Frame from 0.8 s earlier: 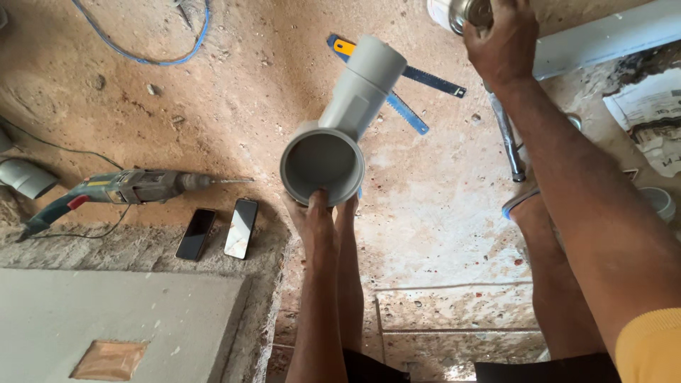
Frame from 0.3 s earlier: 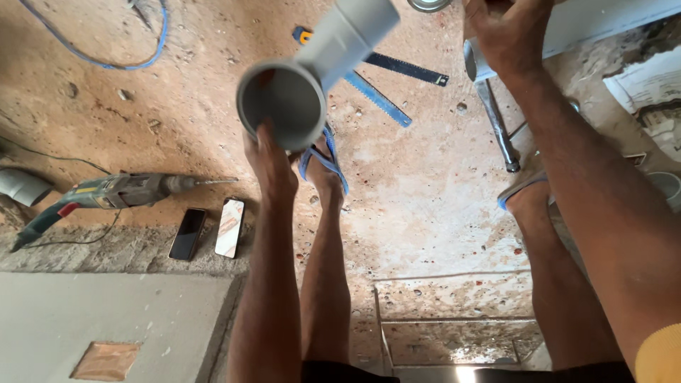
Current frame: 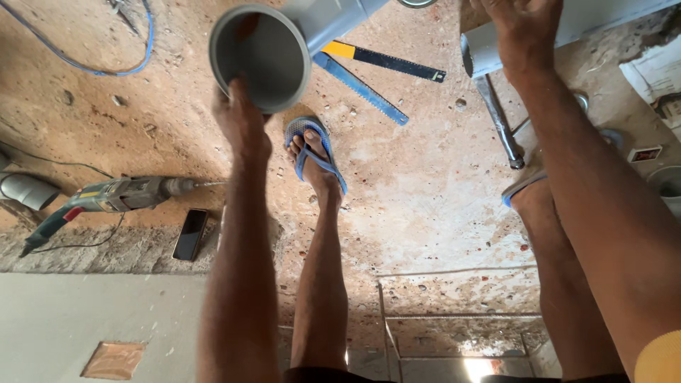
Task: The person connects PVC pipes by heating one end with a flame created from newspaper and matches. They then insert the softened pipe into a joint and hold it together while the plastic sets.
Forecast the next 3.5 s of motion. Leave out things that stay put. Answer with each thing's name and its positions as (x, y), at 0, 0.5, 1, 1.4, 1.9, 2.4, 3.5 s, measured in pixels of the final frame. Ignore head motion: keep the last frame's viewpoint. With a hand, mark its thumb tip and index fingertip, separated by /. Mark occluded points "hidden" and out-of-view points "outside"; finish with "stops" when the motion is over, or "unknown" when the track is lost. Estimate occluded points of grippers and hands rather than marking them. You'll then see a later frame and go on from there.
grey PVC pipe fitting: (285, 45) (291, 33) (278, 4) outside outside (288, 0) outside
left hand: (236, 77)/(232, 65) (204, 59)/(221, 60) (184, 33)/(203, 31) (176, 24)/(195, 27) (183, 18)/(203, 25) (194, 22)/(211, 25) (197, 14)/(215, 20)

